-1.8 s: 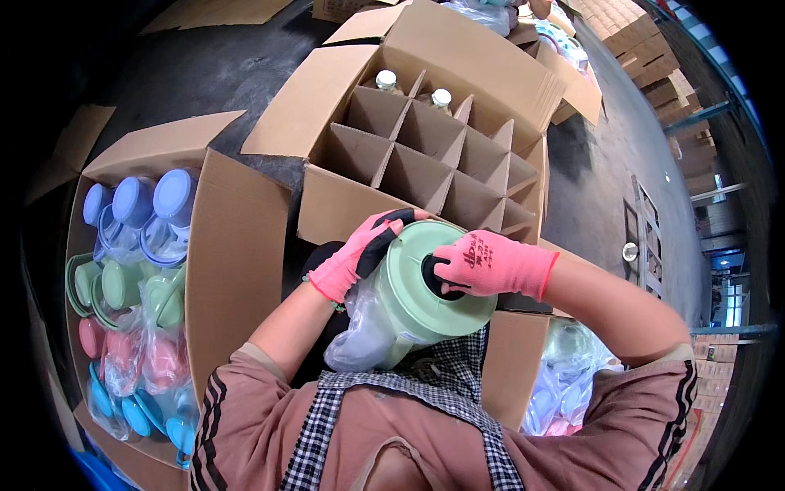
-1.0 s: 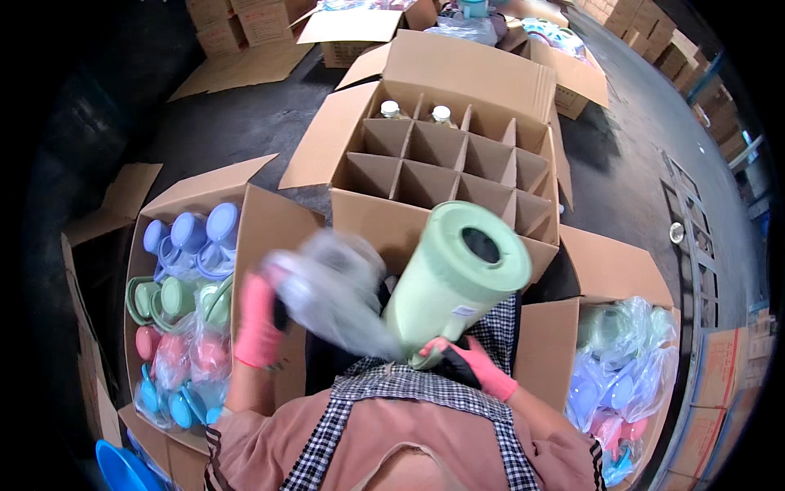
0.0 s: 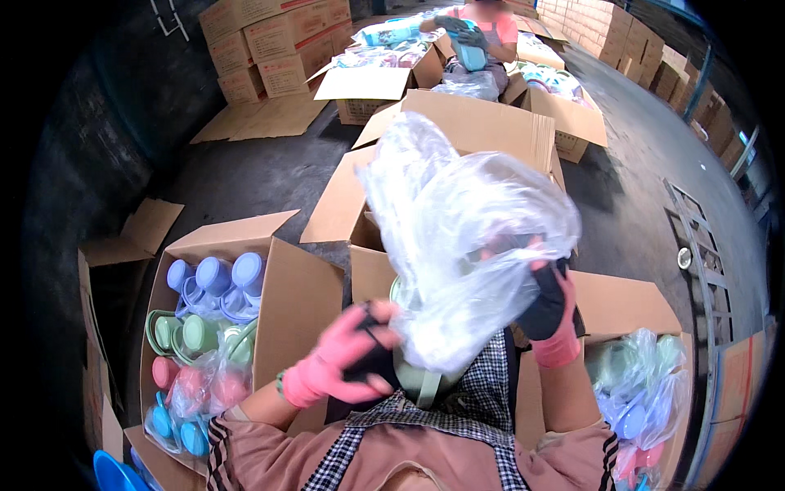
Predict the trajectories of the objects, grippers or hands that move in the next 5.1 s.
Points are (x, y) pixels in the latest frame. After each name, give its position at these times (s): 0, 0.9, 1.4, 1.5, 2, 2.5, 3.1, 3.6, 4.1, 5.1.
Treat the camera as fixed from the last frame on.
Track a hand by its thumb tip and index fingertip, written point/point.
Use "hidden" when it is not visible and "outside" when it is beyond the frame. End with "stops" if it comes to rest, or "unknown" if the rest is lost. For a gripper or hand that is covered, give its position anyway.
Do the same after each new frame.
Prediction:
green thermos flask: (427, 362) (427, 362) (427, 362) (427, 362) (444, 318) (483, 295) (490, 323) (696, 338) (675, 383) (599, 381)
clear plastic bag: (460, 239) (451, 218) (440, 272) (441, 263) (434, 242) (495, 257) (527, 298) (658, 374) (639, 405) (604, 397)
left hand: (388, 384)/(394, 329) (378, 267)/(380, 251) (363, 363)/(364, 353) (377, 391)/(377, 379) (419, 396)/(422, 388) (414, 352)/(411, 336) (335, 300)/(340, 282) (645, 266)/(660, 246) (669, 342)/(663, 356) (542, 397)/(560, 375)
right hand: (525, 264)/(517, 240) (489, 290)/(481, 283) (517, 326)/(505, 313) (514, 342)/(502, 329) (461, 320)/(453, 306) (519, 384)/(522, 358) (512, 299)/(523, 286) (683, 362)/(687, 360) (652, 427)/(662, 429) (631, 384)/(638, 376)

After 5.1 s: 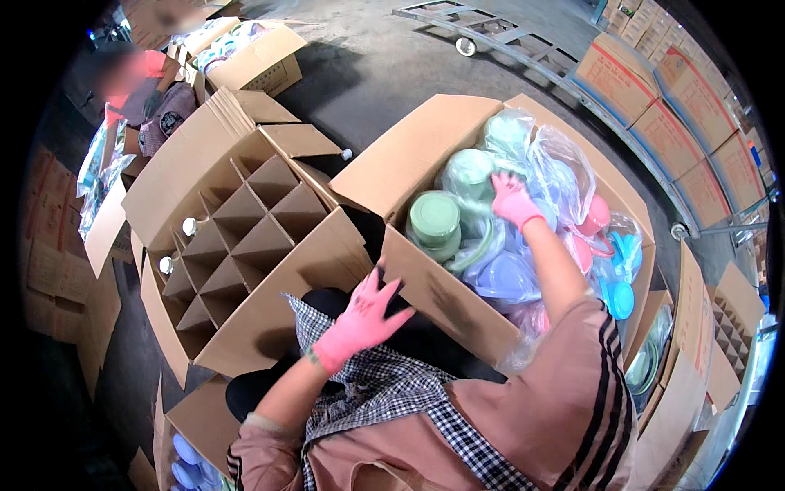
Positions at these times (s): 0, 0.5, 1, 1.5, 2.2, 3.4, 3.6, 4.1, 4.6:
green thermos flask: (470, 178) (483, 177) (319, 185) (272, 399) (303, 319) (294, 358) (291, 332) (291, 316) (322, 300)
clear plastic bag: (478, 184) (491, 171) (282, 123) (222, 369) (337, 370) (317, 402) (313, 381) (288, 367) (278, 364)
left hand: (406, 313)/(399, 280) (326, 380)/(320, 363) (230, 363)/(197, 327) (304, 451)/(238, 414) (317, 400)/(299, 376) (359, 406)/(335, 379) (368, 376)/(349, 346) (347, 382)/(337, 357) (306, 415)/(282, 393)
right hand: (496, 192)/(495, 178) (490, 193)/(500, 168) outside (201, 477)/(154, 460) (391, 404)/(371, 370) (241, 419)/(177, 358) (262, 370)/(173, 346) (255, 405)/(176, 372) (314, 379)/(277, 393)

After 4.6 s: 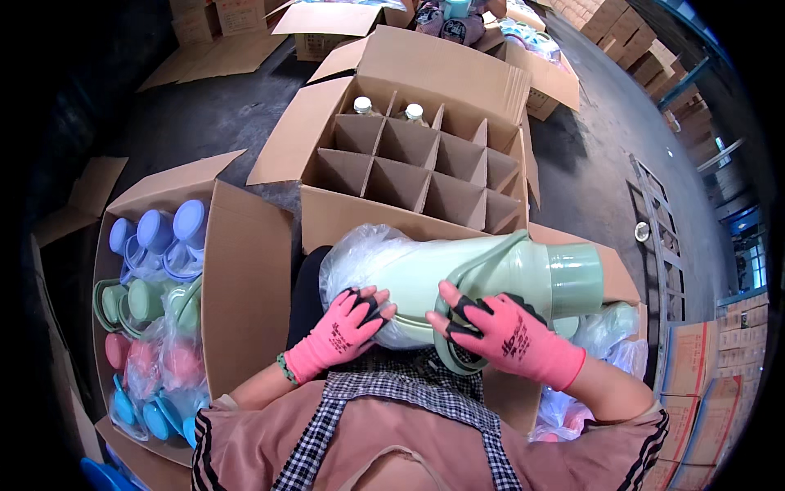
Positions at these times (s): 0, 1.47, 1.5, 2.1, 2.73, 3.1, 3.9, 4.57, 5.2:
green thermos flask: (460, 282) (398, 258) (398, 259) (416, 270) (419, 275) (400, 280) stops
clear plastic bag: (364, 273) (355, 341) stops
round green base cap with black center: hidden (404, 194) (403, 194) (427, 209) (430, 208) (440, 160) (357, 134) (346, 124) (299, 153)
silver glass vacuum liner: (415, 117) (415, 117) (415, 117) (415, 117) (415, 117) (415, 117) (407, 120) (426, 92) (406, 90)
left hand: (372, 340)/(393, 309) (325, 186)/(323, 171) (331, 166)/(328, 153) (425, 235)/(414, 205) (404, 223)/(400, 189) (407, 202)/(419, 152) (345, 144)/(349, 146) (326, 144)/(334, 137) (338, 114)/(361, 110)
right hand: (478, 341)/(438, 319) (400, 372)/(408, 338) (400, 375)/(407, 340) (483, 189)/(466, 196) (489, 191)/(465, 192) (517, 152)/(488, 133) (402, 122)/(418, 108) (443, 78)/(460, 70) (490, 185)/(501, 160)

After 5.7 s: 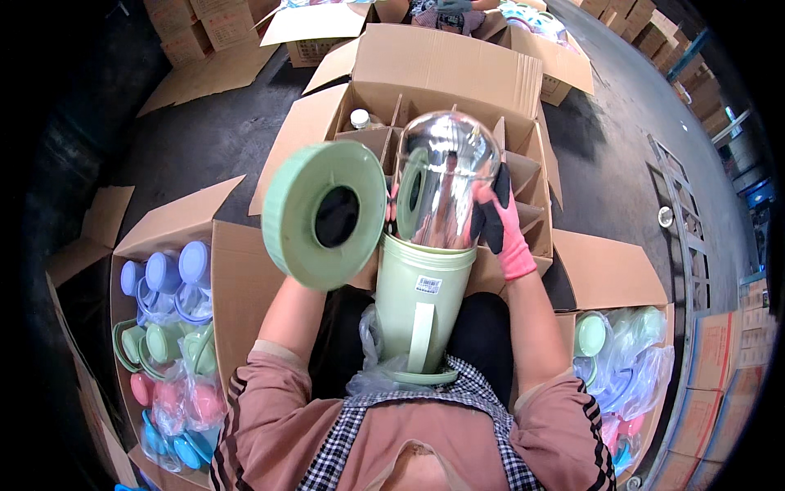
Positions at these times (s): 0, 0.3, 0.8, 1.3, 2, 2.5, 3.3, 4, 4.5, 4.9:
green thermos flask: (421, 307) (421, 307) (421, 307) (421, 307) (421, 307) (420, 303) (403, 297) (430, 310) (424, 306) (422, 302)
round green base cap with black center: (325, 215) (312, 229) (387, 161) (426, 230) (431, 244) (443, 238) (407, 237) (454, 273) (451, 272) (445, 259)
silver glass vacuum liner: (444, 184) (421, 221) (426, 251) hidden hidden hidden hidden hidden hidden hidden
left hand: (340, 189)/(372, 185) (343, 202)/(364, 195) (330, 149)/(325, 127) (385, 224)/(391, 200) (405, 300)/(407, 242) (432, 280)/(422, 230) (369, 210)/(377, 205) (405, 226)/(432, 228) (399, 228)/(422, 230) (398, 219)/(419, 221)
right hand: (482, 187)/(488, 159) (447, 243)/(447, 204) (520, 144)/(464, 148) (487, 199)/(458, 206) (461, 293)/(470, 249) (503, 195)/(466, 198) (452, 239)/(450, 231) (480, 286)/(462, 279) (487, 278)/(465, 276) (439, 266)/(446, 253)

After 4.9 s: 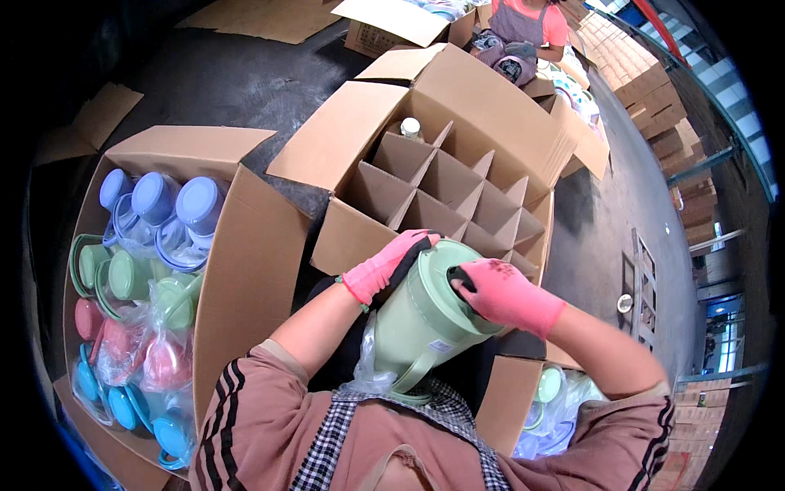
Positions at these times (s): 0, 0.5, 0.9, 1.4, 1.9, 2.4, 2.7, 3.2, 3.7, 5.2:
green thermos flask: (423, 319) (439, 326) (490, 345) (410, 335) (432, 358) (432, 358) (432, 358) (432, 358) (432, 358) (421, 309)
clear plastic bag: (367, 368) (367, 368) (320, 317) (346, 150) (497, 241) (514, 211) (512, 211) (526, 200) (529, 231) (422, 283)
round green base cap with black center: (461, 287) (464, 280) (574, 293) (421, 279) (439, 293) (467, 315) (467, 315) (467, 315) (467, 315) (401, 257)
left hand: (437, 239)/(448, 246) (421, 263)/(420, 262) (265, 252)/(263, 248) (268, 259)/(257, 232) (375, 384)/(387, 388) (323, 222)/(334, 177) (412, 184)/(415, 173) (419, 230)/(412, 195) (453, 290)/(486, 268) (351, 389)/(365, 382)
right hand: (462, 292)/(469, 283) (433, 363)/(418, 368) (518, 384)/(507, 385) (408, 392)/(413, 384) (556, 282)/(552, 261) (577, 254)/(559, 227) (574, 264)/(572, 236) (526, 265)/(512, 237) (506, 272)/(489, 239) (385, 384)/(392, 361)

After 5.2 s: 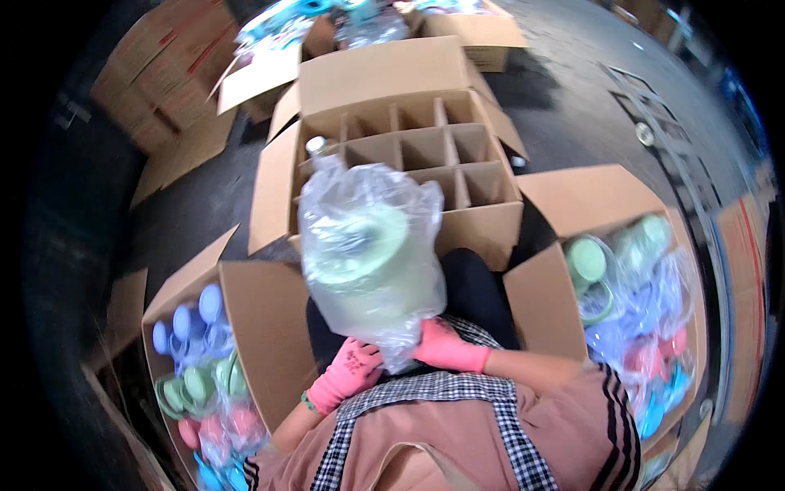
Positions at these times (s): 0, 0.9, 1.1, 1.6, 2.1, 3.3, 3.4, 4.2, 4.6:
green thermos flask: (370, 273) (433, 281) (438, 285) (358, 182) (540, 30) (655, 208) (657, 209) (629, 219) (653, 224)
clear plastic bag: (370, 252) (400, 235) (407, 231) (372, 196) (558, 67) (654, 231) (655, 230) (632, 229) (645, 238)
green thermos flask in plastic bag: (643, 242) (643, 242) (643, 242) (643, 242) (631, 245) (709, 236) (713, 232) (708, 258) (708, 258)
purple thermos flask in plastic bag: hidden (640, 311) (640, 311) (640, 311) (640, 311) (640, 311) (640, 311) (648, 315) (624, 314)
left hand: (380, 371)/(387, 358) (384, 388)/(393, 372) (386, 368)/(374, 358) (230, 107)/(215, 66) outside (653, 98)/(668, 134) (648, 104)/(664, 137) (584, 125)/(607, 150) (649, 146)/(645, 153)
right hand: (401, 351)/(403, 329) (420, 304)/(401, 290) (410, 280)/(395, 263) (633, 268)/(643, 265) (603, 278)/(606, 272) (700, 246)/(711, 237) (704, 242)/(714, 231) (642, 296)/(659, 292) (595, 290)/(596, 297)

